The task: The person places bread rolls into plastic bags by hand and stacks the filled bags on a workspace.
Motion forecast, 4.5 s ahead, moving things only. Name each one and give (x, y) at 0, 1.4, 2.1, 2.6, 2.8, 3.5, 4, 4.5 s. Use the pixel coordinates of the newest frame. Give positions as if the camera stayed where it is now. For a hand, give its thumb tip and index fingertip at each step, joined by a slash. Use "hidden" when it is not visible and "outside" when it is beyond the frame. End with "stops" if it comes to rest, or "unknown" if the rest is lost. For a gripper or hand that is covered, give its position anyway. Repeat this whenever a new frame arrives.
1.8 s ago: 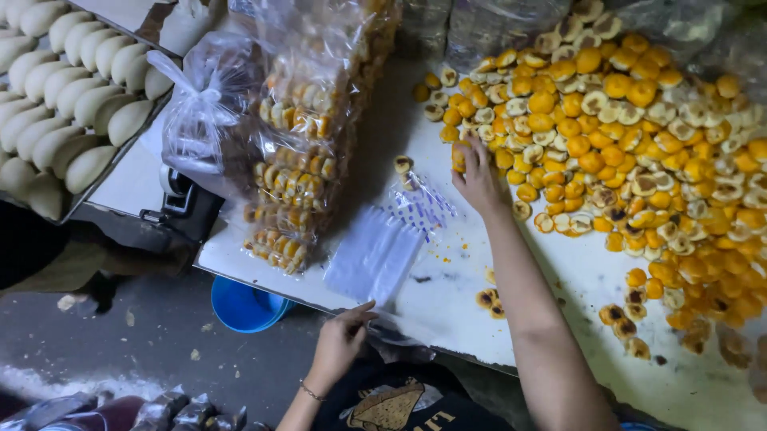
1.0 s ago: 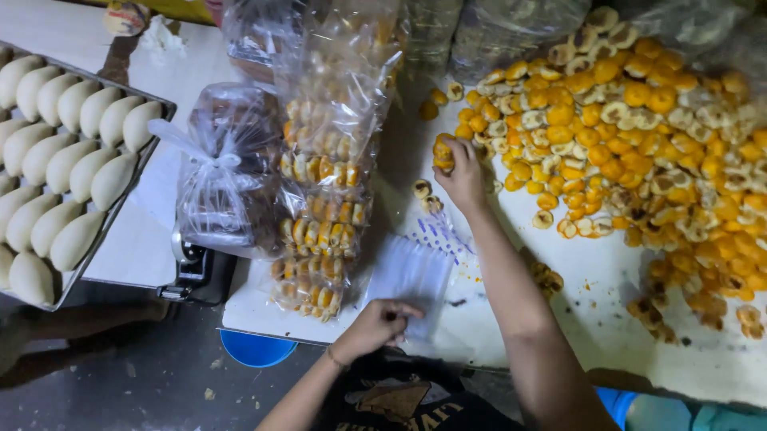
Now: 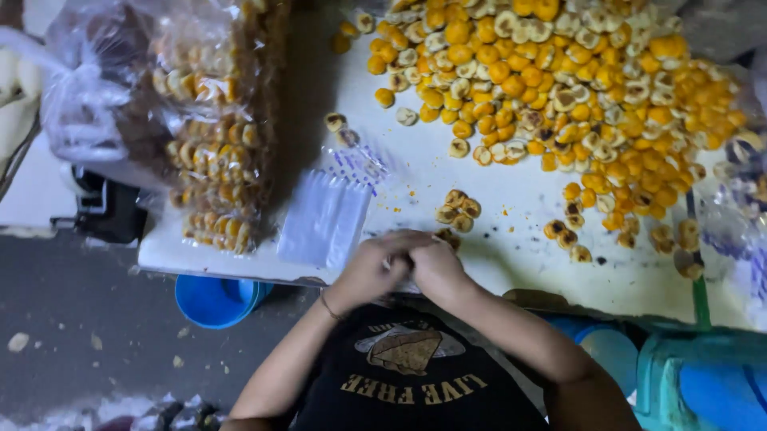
clear plastic bag: (405, 266) (306, 238) hidden hidden hidden hidden hidden hidden
clear plastic bag: hidden hidden hidden (326, 224) (330, 227) (341, 239) (338, 255) (313, 248)
left hand: (413, 261)/(433, 252) (303, 251)/(315, 212) (298, 220)/(301, 205) (322, 246)/(329, 241) (338, 244)/(323, 228) (356, 249)/(337, 225) (302, 212)/(301, 232) (287, 240)/(299, 236)
right hand: (401, 271)/(405, 246) (322, 258)/(284, 237) (349, 239)/(349, 215) (334, 243)/(337, 239) (348, 254)/(341, 232) (354, 240)/(352, 231) (361, 210)/(378, 227) (428, 103)/(436, 89)

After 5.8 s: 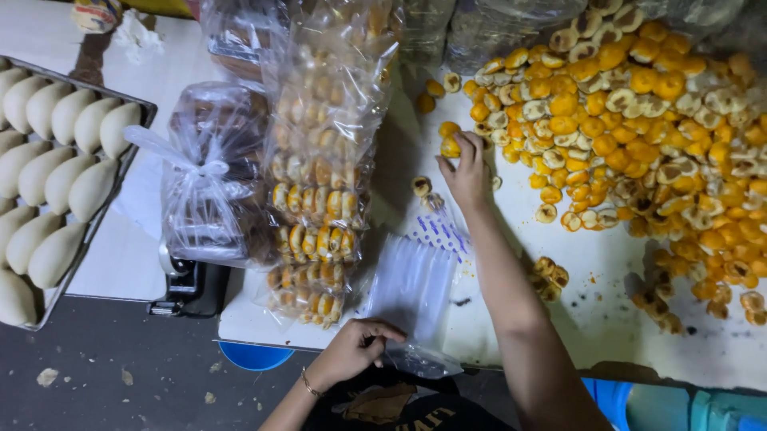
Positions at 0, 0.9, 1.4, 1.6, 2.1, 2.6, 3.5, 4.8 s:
clear plastic bag: (419, 358) (466, 294) (512, 340) (507, 342) (485, 319) (474, 345) (430, 62) (404, 67)
handful of yellow bread rolls: (451, 146) (477, 265) (484, 319) (487, 336) (457, 319) (461, 342) hidden (406, 70)
small yellow bread roll: hidden hidden hidden hidden (532, 266) (441, 337) hidden hidden
left hand: (379, 341)/(404, 343) (473, 304)/(471, 276) (514, 336)/(510, 313) (486, 320)/(482, 305) (459, 294)/(463, 304) (451, 349)/(450, 309) (427, 78)/(434, 51) (417, 325)/(408, 301)
right hand: (437, 154)/(457, 136) (478, 289)/(476, 247) (503, 339)/(494, 329) (523, 359)/(496, 308) (526, 279)/(536, 263) (514, 373)/(467, 345) (410, 175)/(410, 153) (449, 112)/(448, 88)

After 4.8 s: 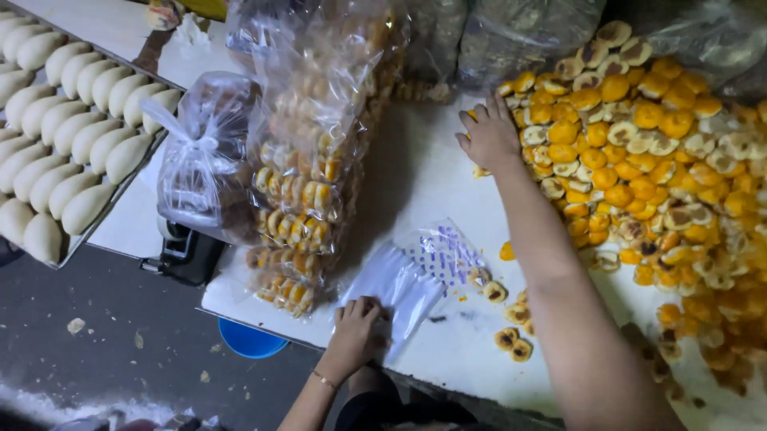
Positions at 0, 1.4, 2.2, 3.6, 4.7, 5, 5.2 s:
clear plastic bag: hidden (452, 422) (449, 412) (444, 327) (481, 358) (490, 375) (479, 373)
handful of yellow bread rolls: hidden hidden (583, 300) (495, 272) (464, 372) (477, 381) (475, 380)
small yellow bread roll: hidden hidden hidden (568, 320) (574, 332) (511, 362) (470, 355)
left hand: (387, 340)/(383, 314) (455, 358)/(447, 372) (431, 401)/(431, 396) (429, 343)/(440, 334) (460, 326)/(462, 334) (484, 337)/(486, 336) (476, 332)/(483, 322)
right hand: (454, 135)/(458, 113) (520, 399)/(511, 388) (567, 303)/(581, 295) (484, 285)/(502, 269) (558, 329)/(576, 320) (516, 368)/(524, 366) (495, 377)/(490, 358)

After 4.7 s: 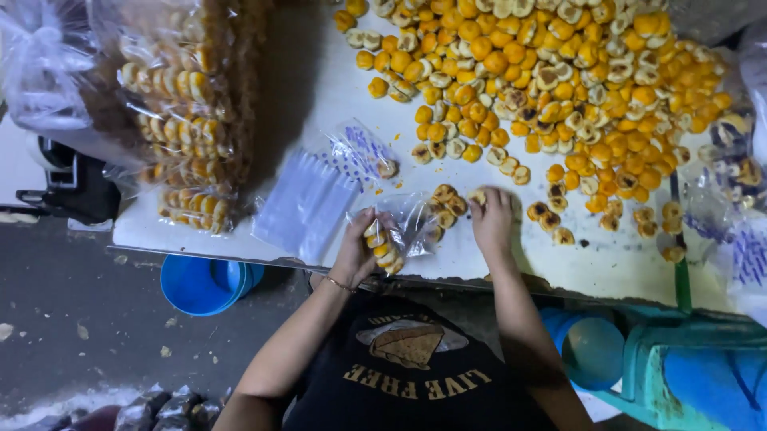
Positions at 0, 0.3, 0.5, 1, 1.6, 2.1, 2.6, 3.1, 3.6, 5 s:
clear plastic bag: (398, 233) (403, 241) (389, 236) (369, 91) (316, 10) stops
clear plastic bag: hidden hidden hidden hidden hidden (310, 206) (367, 236) (364, 256) (325, 226) (365, 208)
handful of yellow bread rolls: (382, 247) (393, 249) (384, 240) (371, 98) (315, 11) stops
handful of yellow bread rolls: hidden hidden hidden hidden hidden hidden hidden (457, 174) (435, 157) (421, 143)
small yellow bread roll: (478, 198) (412, 216) (374, 216) hidden hidden hidden hidden hidden hidden hidden
left hand: (373, 207)/(377, 215) (393, 209)/(397, 210) (383, 203)/(393, 198) (333, 83)/(339, 83) (338, 130)/(323, 98) (314, 221)/(310, 219) (364, 232)/(363, 231) (339, 251)/(349, 244) (313, 233)/(325, 228) (348, 221)/(353, 229)
right hand: (466, 201)/(480, 188) (420, 225)/(425, 219) (394, 226)/(386, 208) (389, 178)/(391, 139) (350, 27)/(353, 3) (375, 127)/(368, 94) (373, 217)/(372, 216) (446, 179)/(458, 168) (428, 165)/(438, 152) (407, 156)/(420, 133)

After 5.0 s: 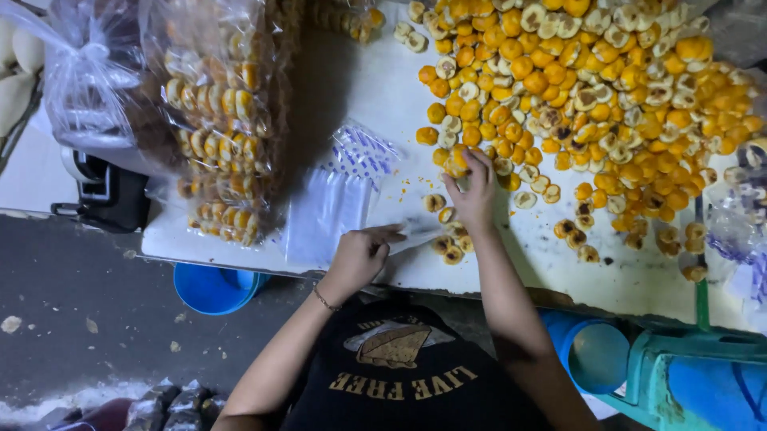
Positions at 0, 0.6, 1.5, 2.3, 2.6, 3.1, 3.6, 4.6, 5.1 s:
clear plastic bag: (410, 235) (406, 256) (394, 245) (388, 240) (387, 269) (393, 248) (397, 233) (346, 3) (345, 26)
handful of yellow bread rolls: (458, 162) (411, 244) hidden hidden (371, 266) (381, 263) (389, 240) (357, 89) (345, 30)
small yellow bread roll: hidden hidden hidden hidden (432, 211) (454, 228) (375, 220) hidden hidden
left hand: (394, 247)/(397, 255) (400, 247)/(410, 230) (413, 222)/(422, 215) (395, 239)/(413, 232) (345, 246)/(371, 223) (370, 227)/(376, 232) (374, 213)/(383, 204) (350, 26)/outside (361, 172)/(356, 149)
right hand: (441, 174)/(458, 152) (418, 263)/(400, 232) (405, 240)/(397, 240) (376, 263)/(357, 232) (376, 295)/(362, 238) (444, 231)/(450, 214) (428, 268)/(403, 228) (391, 53)/(392, 35) (396, 66)/(401, 41)

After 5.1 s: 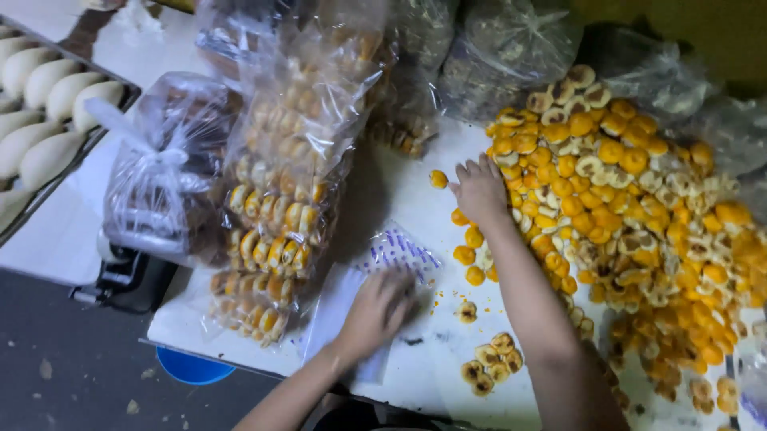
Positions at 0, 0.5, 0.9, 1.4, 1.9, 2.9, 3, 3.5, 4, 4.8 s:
clear plastic bag: hidden (360, 324) outside (439, 405) (413, 375) (439, 378) (439, 372) (450, 383) (458, 411) (437, 341)
handful of yellow bread rolls: hidden hidden hidden (548, 312) (481, 278) (474, 317) (476, 317) (443, 366) (460, 422) (423, 347)
left hand: (406, 296)/(404, 271) (364, 350)/(358, 352) (494, 420)/(487, 416) (405, 395)/(417, 387) (390, 370)/(386, 371) (430, 387)/(440, 369) (431, 381)/(437, 361) (443, 368)/(448, 347) (430, 394)/(419, 348) (426, 301)/(427, 306)
right hand: (446, 182)/(454, 159) (391, 261)/(397, 219) (489, 376)/(484, 376) (531, 312)/(552, 308) (469, 284)/(491, 275) (459, 322)/(481, 306) (463, 324)/(483, 304) (452, 376)/(429, 346) outside/(456, 401) (437, 324)/(434, 318)

